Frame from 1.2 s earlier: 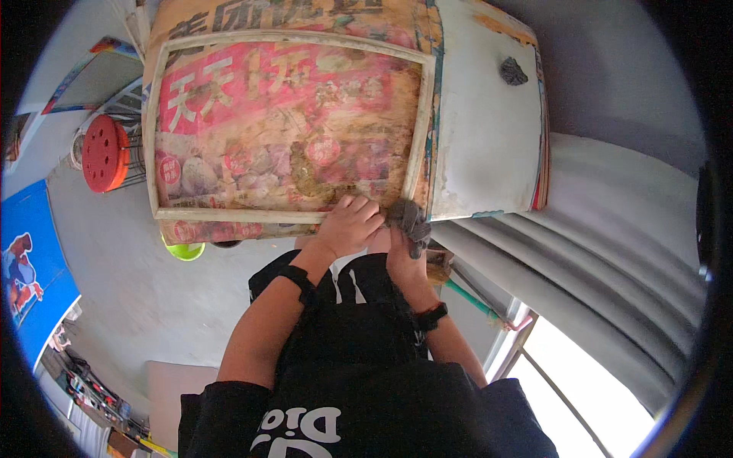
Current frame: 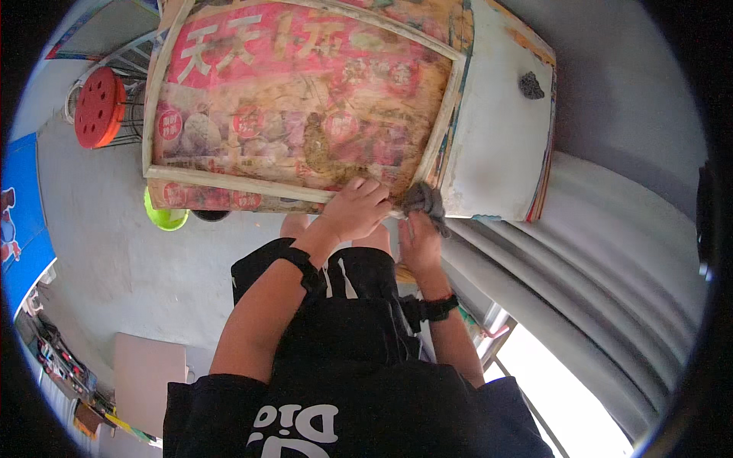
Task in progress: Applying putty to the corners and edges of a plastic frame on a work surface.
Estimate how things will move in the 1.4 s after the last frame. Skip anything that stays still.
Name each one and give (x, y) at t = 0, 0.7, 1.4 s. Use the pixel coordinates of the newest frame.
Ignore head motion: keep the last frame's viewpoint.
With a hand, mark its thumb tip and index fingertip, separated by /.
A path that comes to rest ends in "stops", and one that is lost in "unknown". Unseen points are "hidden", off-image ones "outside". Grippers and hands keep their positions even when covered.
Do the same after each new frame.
gray cloth rag: (425, 204) (449, 215) (472, 119)
right hand: (405, 222)/(407, 218) (427, 222)/(437, 214) (442, 119)/(454, 120)

